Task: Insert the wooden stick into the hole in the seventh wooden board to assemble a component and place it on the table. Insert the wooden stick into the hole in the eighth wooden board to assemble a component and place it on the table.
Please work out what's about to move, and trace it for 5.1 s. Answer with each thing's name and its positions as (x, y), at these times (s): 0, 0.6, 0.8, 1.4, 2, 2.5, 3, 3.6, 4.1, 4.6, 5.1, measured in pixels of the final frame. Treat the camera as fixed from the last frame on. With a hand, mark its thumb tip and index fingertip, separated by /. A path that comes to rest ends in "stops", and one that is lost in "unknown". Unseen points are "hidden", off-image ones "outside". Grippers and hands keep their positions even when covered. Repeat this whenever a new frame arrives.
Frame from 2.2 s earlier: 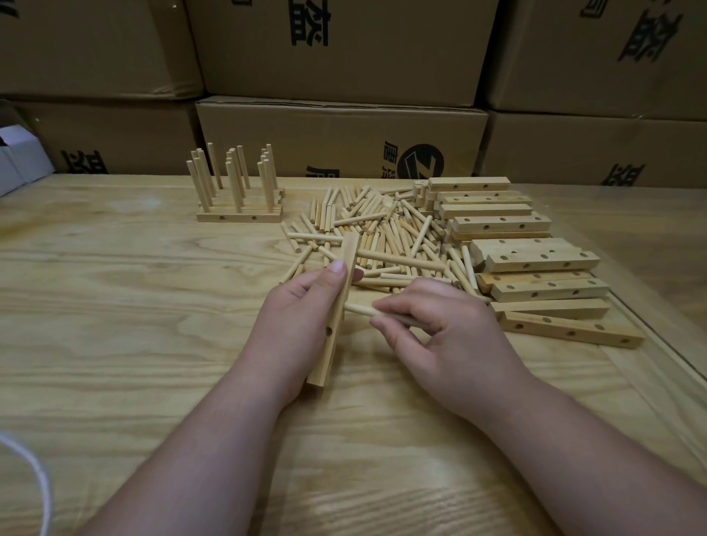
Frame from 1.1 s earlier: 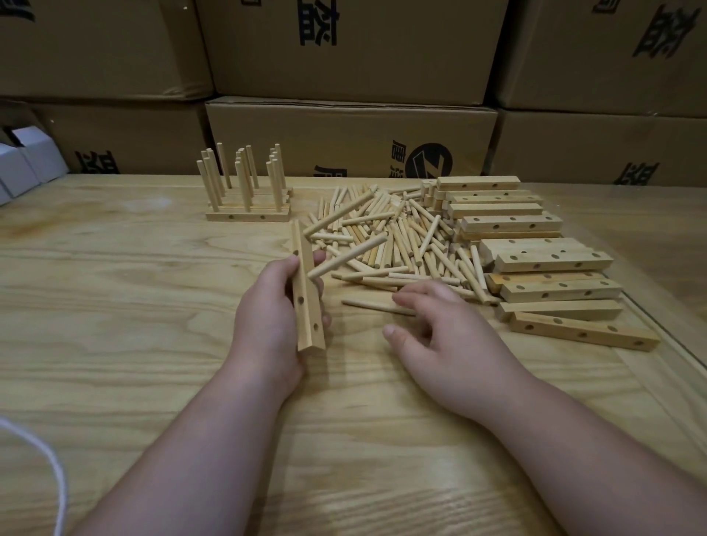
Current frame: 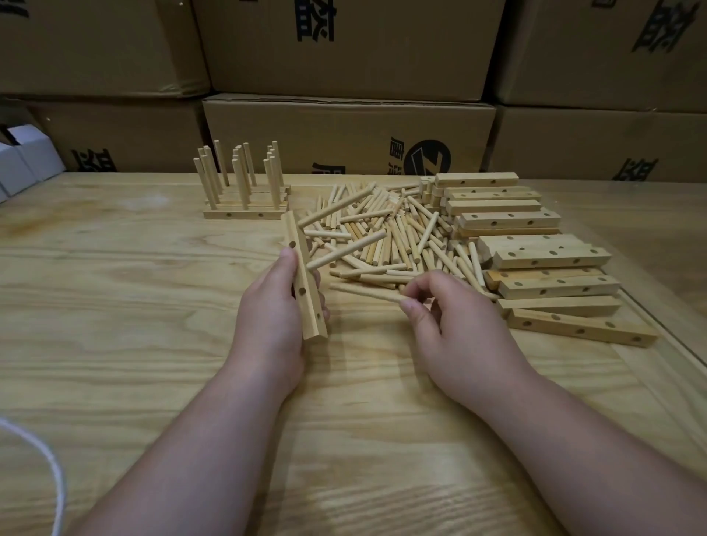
wooden board with holes: (303, 276) (289, 268) (300, 269) (311, 267) (320, 262) (240, 254) (236, 222) (235, 220) (233, 217) (240, 218) (240, 218)
thin wooden stick: (347, 250) (333, 242) (349, 256) (361, 252) (352, 219) (265, 218) (232, 193) stops
thin wooden stick: (370, 292) (351, 307) (355, 310) (367, 307) (401, 251) (316, 233) (273, 193) (274, 191) stops
thin wooden stick: hidden hidden hidden hidden hidden hidden hidden hidden hidden (436, 409) (410, 391)
left hand: (287, 247)/(320, 246) (268, 238)/(308, 246) (281, 238)/(320, 255) (306, 240)/(331, 242) (317, 251)/(318, 240) (237, 247)/(240, 245) (223, 262)/(208, 252) (227, 257)/(213, 245) (229, 257)/(230, 240) (353, 279)/(361, 276) (341, 280)/(355, 270)
right hand: (403, 300)/(402, 300) (393, 309)/(384, 303) (392, 309)/(380, 301) (402, 295)/(393, 296) (386, 307)/(385, 295) (304, 275)/(304, 266) (278, 221)/(279, 222) (277, 217)/(283, 222) (274, 212)/(280, 220) (340, 198)/(338, 213) (404, 427)/(402, 394)

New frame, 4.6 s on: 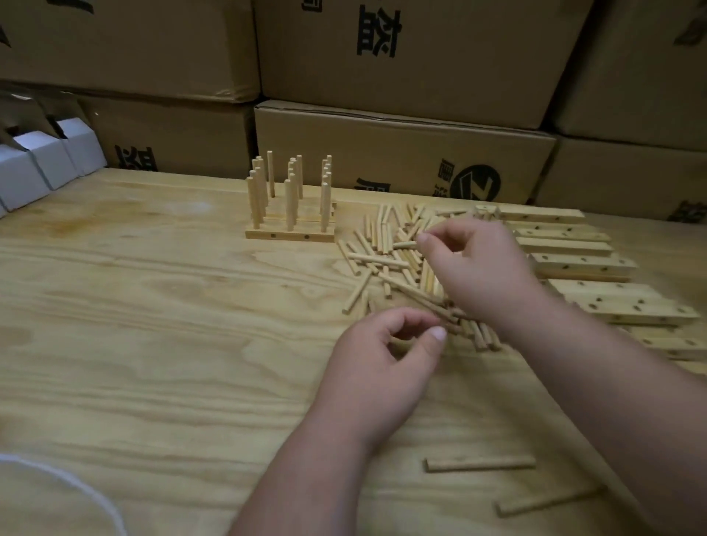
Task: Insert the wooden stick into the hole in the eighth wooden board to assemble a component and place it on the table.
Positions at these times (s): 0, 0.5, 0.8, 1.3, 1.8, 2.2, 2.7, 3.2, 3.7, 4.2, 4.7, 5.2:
wooden board with holes: (692, 407) (692, 407) (641, 384) (675, 384) (471, 358) (426, 358) (429, 374) (429, 381) (520, 333) (472, 369) (422, 381) (429, 385)
thin wooden stick: (550, 501) (505, 465) (585, 401) (585, 401) (580, 392) (577, 385) (497, 345) (505, 321) (506, 332) (508, 343) (512, 339) (518, 344)
left hand: (442, 330)/(445, 324) (419, 325)/(442, 320) (421, 323)/(445, 323) (429, 324)/(451, 325) (456, 325)/(466, 325) (415, 296)/(444, 312) (415, 307)/(448, 326) (431, 317)/(450, 311) (501, 364)/(492, 350) (454, 326)/(467, 335) (424, 307)/(443, 325) (441, 314)/(459, 325)
right hand: (418, 233)/(413, 248) (504, 511)/(493, 466) (621, 376)/(608, 352) (696, 392)/(705, 392) (498, 361)/(504, 349) (577, 380)/(574, 371) (502, 360)/(499, 358) (520, 358)/(492, 352) (502, 363)/(491, 346) (504, 361)/(486, 352) (518, 349)/(521, 340) (526, 351)/(525, 341)

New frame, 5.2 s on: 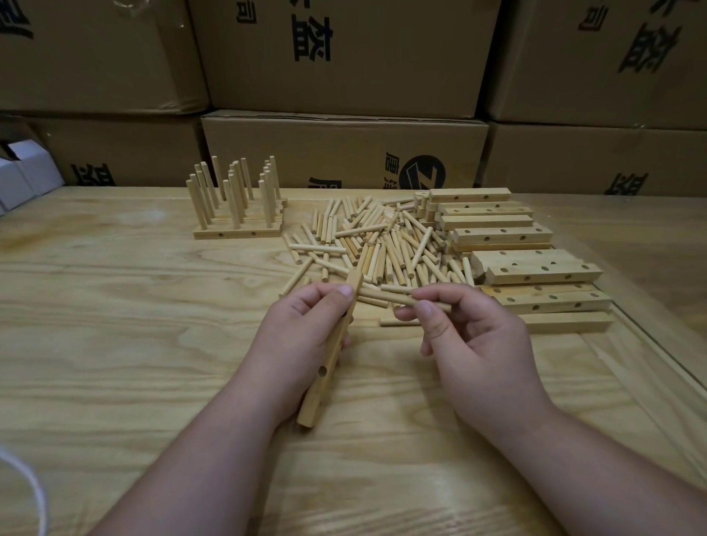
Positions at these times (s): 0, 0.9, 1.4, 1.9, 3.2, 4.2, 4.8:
wooden board with holes: (331, 345) (333, 329) (311, 314) (317, 315) (321, 320) (289, 302) (270, 302)
thin wooden stick: (403, 300) (400, 288) (336, 236) (358, 244) (375, 258) (306, 226) (266, 217)
thin wooden stick: (409, 322) (409, 322) (407, 320) (390, 308) (365, 312) (316, 269) (284, 260)
left hand: (348, 284)/(361, 291) (347, 295)/(358, 271) (304, 283)/(332, 281) (311, 283)/(338, 283) (318, 282)/(337, 282) (282, 271)/(306, 263) (259, 271)/(276, 266)
right hand: (418, 307)/(412, 297) (420, 277)/(409, 314) (398, 317)/(390, 305) (388, 304)/(392, 301) (380, 317)/(381, 312) (415, 298)/(406, 293) (377, 334)/(362, 297)

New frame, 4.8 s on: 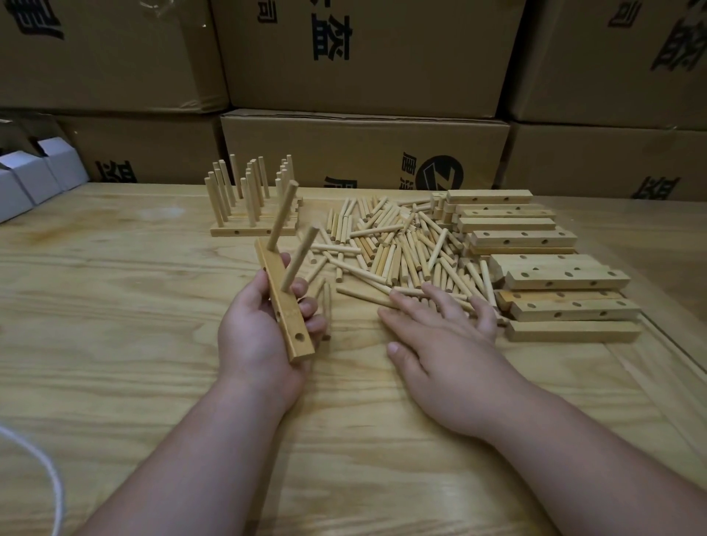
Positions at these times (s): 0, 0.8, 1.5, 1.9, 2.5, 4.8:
wooden board with holes: (284, 301) (296, 292) (284, 290) (294, 291) (292, 306) (242, 243)
thin wooden stick: (283, 216) (319, 217) (300, 217) (327, 222) (302, 224) (201, 218)
thin wooden stick: (299, 259) (338, 267) (324, 263) (341, 274) (337, 272) (242, 215)
thin wooden stick: (369, 298) (368, 335) (349, 325) (351, 330) (368, 321) (279, 213)
left hand: (274, 270)/(291, 265) (273, 258)/(292, 252) (258, 260)/(278, 249) (273, 253)/(300, 250) (277, 267)/(302, 286) unknown
right hand: (392, 337)/(376, 298) (393, 326)/(392, 329) (391, 323)/(382, 320) (389, 321)/(379, 316) (392, 308)/(389, 287) (285, 236)/(288, 244)

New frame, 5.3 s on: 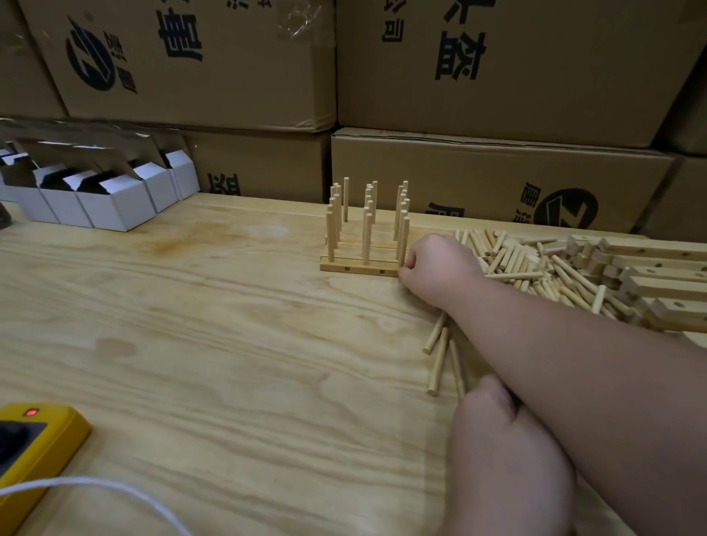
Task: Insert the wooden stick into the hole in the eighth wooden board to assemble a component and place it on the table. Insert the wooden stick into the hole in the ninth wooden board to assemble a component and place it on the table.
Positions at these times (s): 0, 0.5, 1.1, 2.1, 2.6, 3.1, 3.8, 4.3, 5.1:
wooden board with holes: hidden hidden hidden outside (672, 414) (617, 432) (679, 424) (560, 407) (557, 436)
thin wooden stick: hidden hidden hidden hidden hidden hidden hidden (602, 376) (620, 352)
right hand: (405, 267)/(411, 277) (491, 248)/(493, 271) (618, 414)/(665, 476) outside/(667, 455) (633, 423)/(628, 402) (672, 404)/(608, 389) outside/(706, 374) (585, 398)/(596, 350) (640, 369)/(636, 359)

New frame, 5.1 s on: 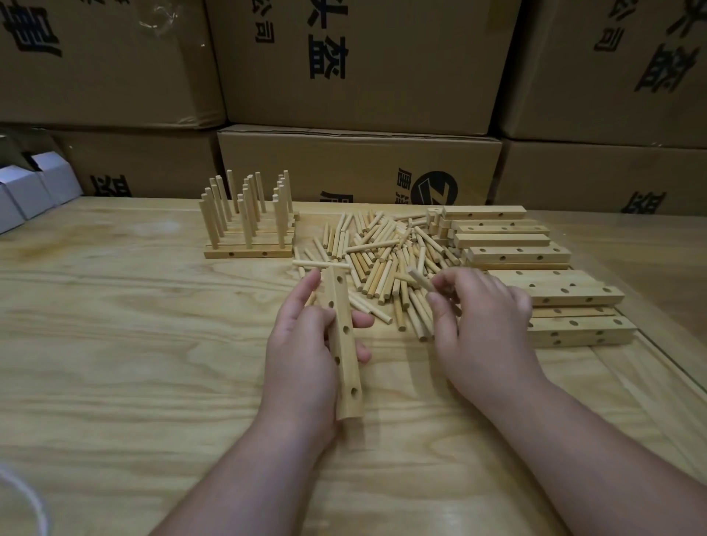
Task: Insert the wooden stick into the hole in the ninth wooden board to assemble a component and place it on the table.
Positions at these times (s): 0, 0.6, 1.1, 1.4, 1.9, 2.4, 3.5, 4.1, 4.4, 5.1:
wooden board with holes: (342, 343) (346, 346) (356, 353) (357, 354) (356, 357) (350, 369) (343, 331) (345, 332) (347, 334) (351, 338)
thin wooden stick: (418, 284) (388, 285) (401, 283) (405, 283) (405, 289) (401, 302) (386, 257) (395, 264) (402, 271) (407, 278)
thin wooden stick: (431, 287) (428, 282) (441, 271) (439, 267) (447, 290) (440, 308) (405, 321) (400, 330) (404, 332) (405, 336)
left hand: (326, 310)/(325, 267) (327, 291)/(336, 263) (346, 295)/(354, 276) (354, 299)/(377, 314) (355, 295)/(368, 299) (356, 294)/(369, 308) (327, 288)/(342, 286) (333, 287)/(342, 276) (347, 286)/(349, 272) (349, 292)/(364, 283)
right hand: (430, 294)/(428, 288) (436, 292)/(418, 282) (449, 285)/(432, 276) (451, 281)/(435, 270) (426, 291)/(423, 280) (412, 307)/(410, 302) (397, 326)/(391, 324) (393, 338)/(388, 332) (396, 335)/(390, 335) (395, 333)/(396, 348)

